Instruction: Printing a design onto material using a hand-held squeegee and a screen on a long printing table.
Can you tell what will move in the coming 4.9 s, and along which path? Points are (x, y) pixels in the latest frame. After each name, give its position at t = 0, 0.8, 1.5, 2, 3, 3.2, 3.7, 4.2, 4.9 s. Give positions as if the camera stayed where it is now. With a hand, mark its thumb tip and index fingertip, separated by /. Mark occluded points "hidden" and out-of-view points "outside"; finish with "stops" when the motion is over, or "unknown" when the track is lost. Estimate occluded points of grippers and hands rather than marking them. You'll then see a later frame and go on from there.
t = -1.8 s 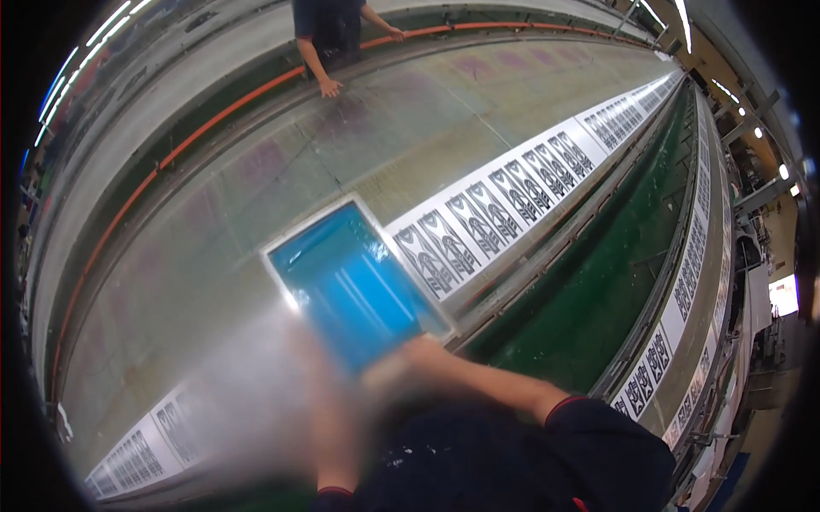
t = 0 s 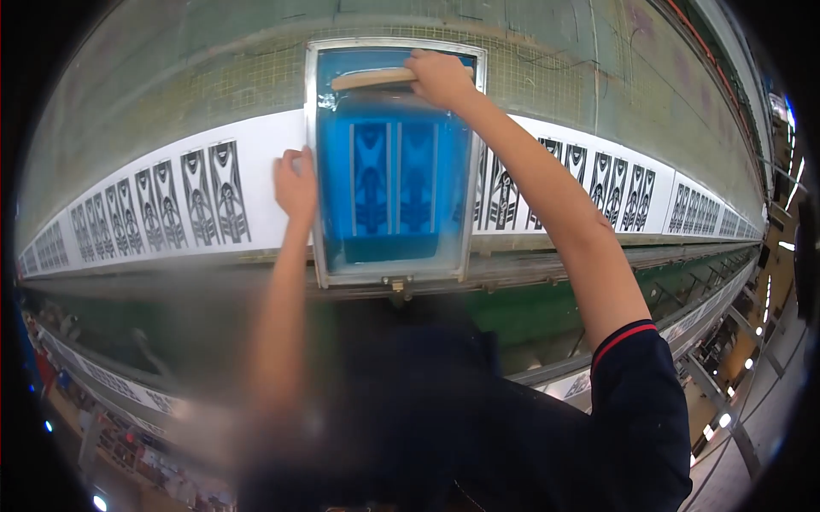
metal-framed blue printing screen: (393, 166) (394, 173) (394, 173) (394, 173) (480, 158) (477, 161) (489, 163) stops
wooden squeegee with orange blade: (391, 78) (394, 229) (378, 73) (387, 255) (482, 203) (470, 114) (473, 94) (468, 231) (469, 86)
left hand: (308, 150)/(303, 153) (363, 234)/(364, 228) (346, 63)/(344, 69) (353, 258)/(355, 252) (395, 154)/(393, 147) (389, 156)/(392, 148) (441, 81)/(430, 87) (446, 239)/(445, 239) (455, 70)/(443, 74)
right hand: (414, 81)/(413, 70) (407, 241)/(410, 219) (396, 87)/(402, 71) (404, 260)/(403, 243) (490, 211)/(489, 191) (484, 124)/(479, 111) (476, 111)/(478, 92) (467, 249)/(471, 228) (481, 100)/(483, 83)

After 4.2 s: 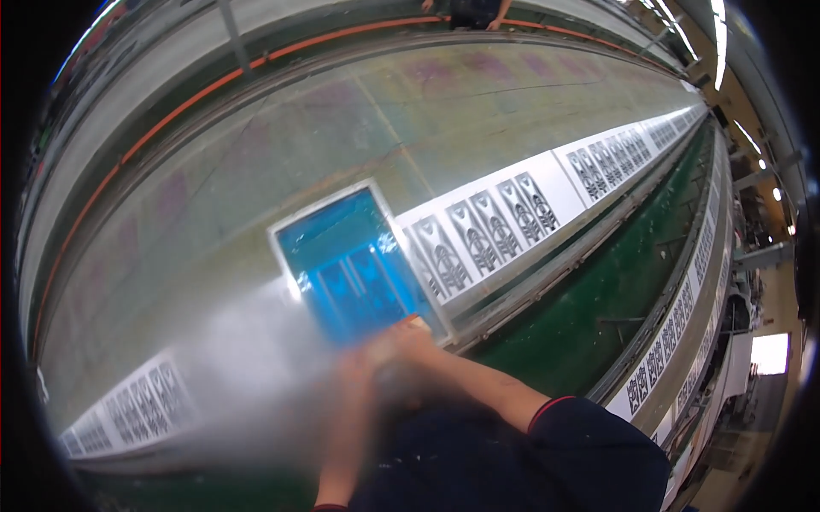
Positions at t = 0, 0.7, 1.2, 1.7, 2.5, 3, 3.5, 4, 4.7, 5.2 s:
wooden squeegee with orange blade: (384, 343) (320, 237) (375, 331) (391, 357) (390, 348) (360, 292) (340, 251) (391, 355) (403, 361) (402, 375)
left hand: (364, 357)/(363, 357) (302, 233)/(299, 239) (351, 335)/(349, 338) (371, 358)/(368, 363) (359, 355)/(359, 361) (330, 286)/(331, 294) (311, 252)/(312, 257) (361, 365)/(364, 367) (360, 376)/(352, 382) (370, 386)/(369, 392)
right hand: (398, 358)/(390, 339) (335, 241)/(329, 228) (391, 339)/(381, 320) (408, 361)/(400, 348) (420, 344)/(413, 335) (385, 291)/(384, 280) (361, 254)/(359, 239) (418, 354)/(412, 344) (425, 359)/(412, 344) (674, 208)/(685, 141)

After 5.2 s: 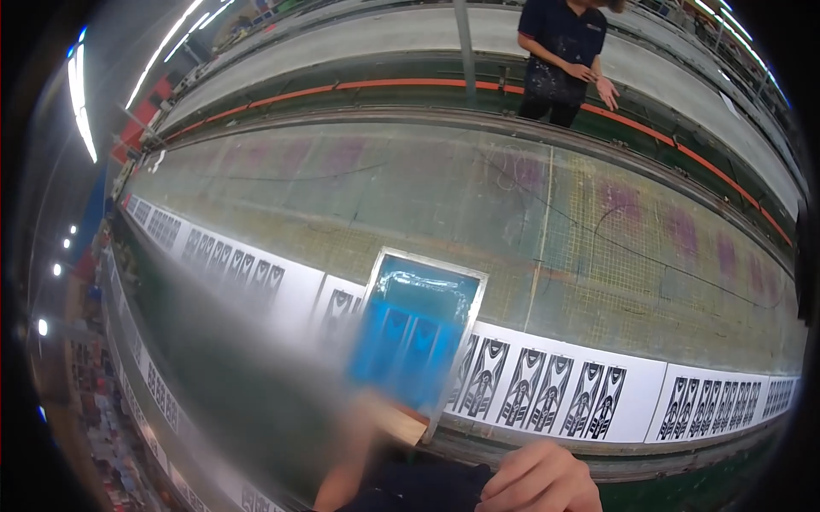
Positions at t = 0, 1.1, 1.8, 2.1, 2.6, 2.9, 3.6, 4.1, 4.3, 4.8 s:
metal-framed blue printing screen: (411, 342) (411, 342) (411, 342) (411, 342) (411, 342) (411, 342) (411, 342) (421, 336) (454, 356) (463, 365)
wooden squeegee with orange blade: (388, 419) (392, 413) (394, 419) (407, 414) (380, 413) (408, 414) (405, 411) (401, 401) (428, 422) (462, 365)
left hand: (360, 403)/(356, 405) (382, 401)/(374, 390) (381, 414)/(372, 408) (386, 404)/(380, 403) (388, 396)/(387, 400) (385, 406)/(382, 407) (372, 371)/(367, 369) (371, 301)/(378, 299) (404, 326)/(412, 324) (410, 340)/(413, 336)
right hand: outside (401, 380)/(401, 370) (389, 393)/(395, 381) (409, 428)/(412, 412) (341, 423)/(342, 408) (187, 489)/(161, 489) (409, 427)/(410, 410) (403, 412)/(409, 398) (429, 434)/(431, 415) (470, 377)/(467, 357)

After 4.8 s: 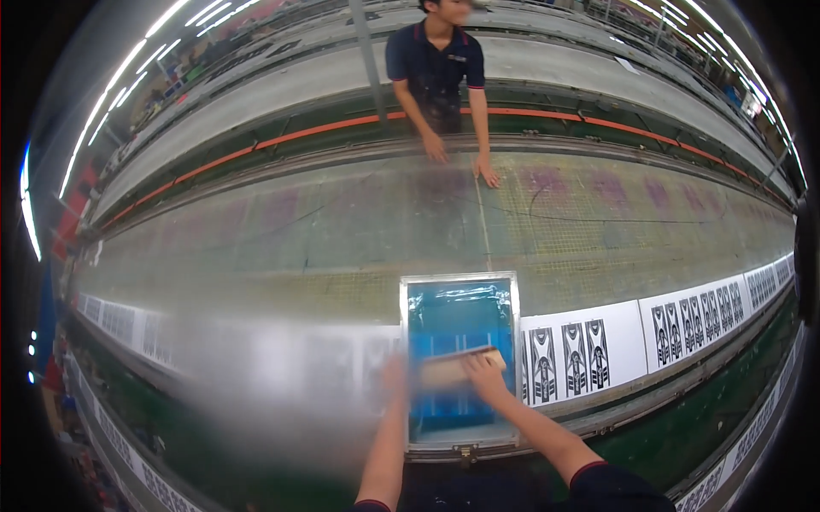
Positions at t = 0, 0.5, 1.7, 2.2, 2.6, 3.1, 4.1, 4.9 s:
wooden squeegee with orange blade: (460, 367) (464, 311) (465, 428) (452, 432) (451, 431) (439, 408) (436, 398) (456, 408)
left hand: (403, 360)/(404, 356) (407, 361)/(409, 358) (419, 349)/(419, 342) (411, 432)/(340, 373) (457, 454)/(448, 447) (413, 414)/(414, 401) (417, 416)/(419, 404) (428, 416)/(429, 408)
right hand: (472, 376)/(463, 359) (478, 313)/(468, 303) (476, 436)/(467, 420) (460, 444)/(457, 426) (458, 443)/(455, 427) (457, 416)/(455, 407) (456, 395)/(455, 395) (464, 413)/(463, 405)

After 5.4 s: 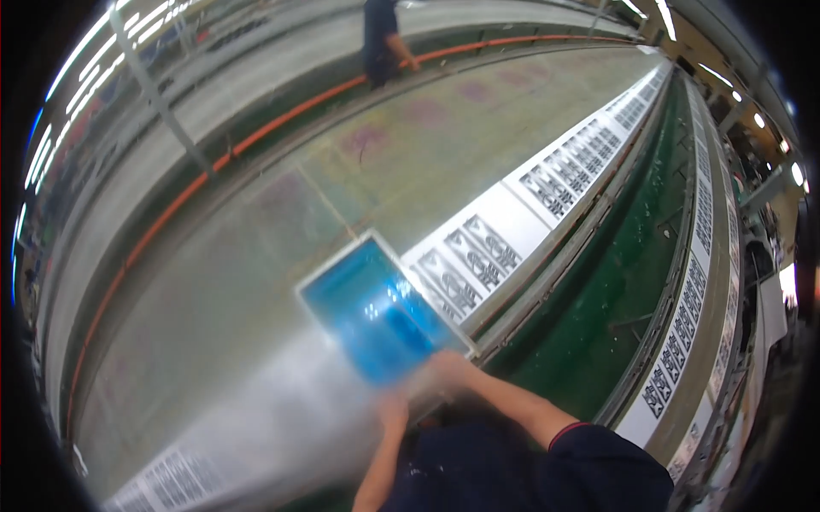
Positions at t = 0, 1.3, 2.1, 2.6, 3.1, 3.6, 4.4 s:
metal-framed blue printing screen: (383, 317) (383, 317) (383, 317) (383, 317) (377, 331) (422, 287) (426, 289)
wooden squeegee with orange blade: (420, 383) (419, 373) (353, 297) (419, 386) (428, 382) (481, 349) (389, 258)
left hand: (402, 393)/(396, 393) (396, 388)/(396, 385) (332, 304)/(333, 307) (398, 401)/(397, 398) (328, 345)/(327, 343) (371, 317)/(375, 315) (375, 261)/(373, 266)
right hand: (440, 378)/(435, 370) (443, 366)/(436, 358) (373, 291)/(365, 279) (443, 377)/(435, 370) (447, 371)/(432, 367) (497, 340)/(483, 335) (402, 259)/(398, 247)

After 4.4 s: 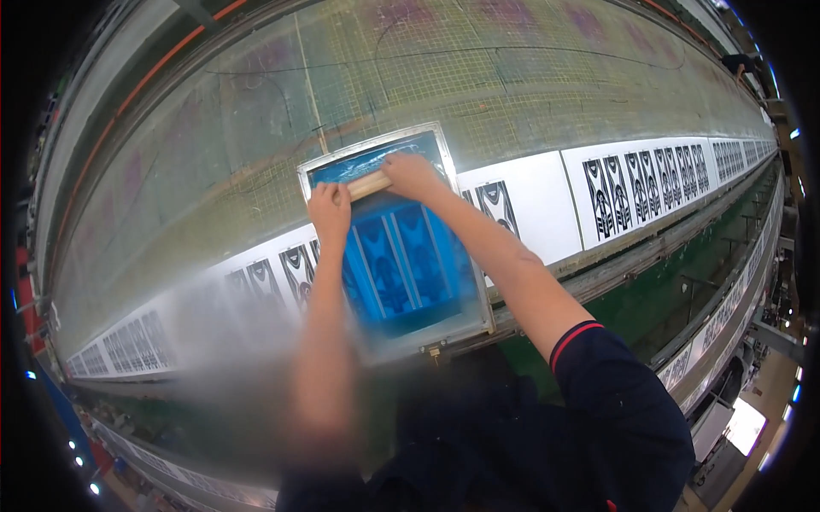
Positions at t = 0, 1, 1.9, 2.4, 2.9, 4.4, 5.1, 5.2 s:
metal-framed blue printing screen: (393, 246) (393, 246) (393, 246) (408, 228) (469, 211) (467, 221) stops
wooden squeegee with orange blade: (368, 186) (369, 186) (385, 308) (392, 307) (446, 295) (463, 211) (446, 169) (436, 150)
left hand: (346, 187)/(343, 190) (344, 195)/(342, 198) (297, 247)/(278, 243) (358, 207)/(348, 196) (455, 183)/(454, 175) (444, 212)/(440, 215) (429, 165)/(421, 171) (413, 146)/(408, 153)
right hand: (386, 191)/(386, 173) (391, 195)/(388, 180) (410, 301)/(407, 297) (419, 293)/(417, 289) (463, 282)/(464, 279) (480, 217)/(475, 195) (463, 173)/(463, 161) (454, 160)/(453, 144)

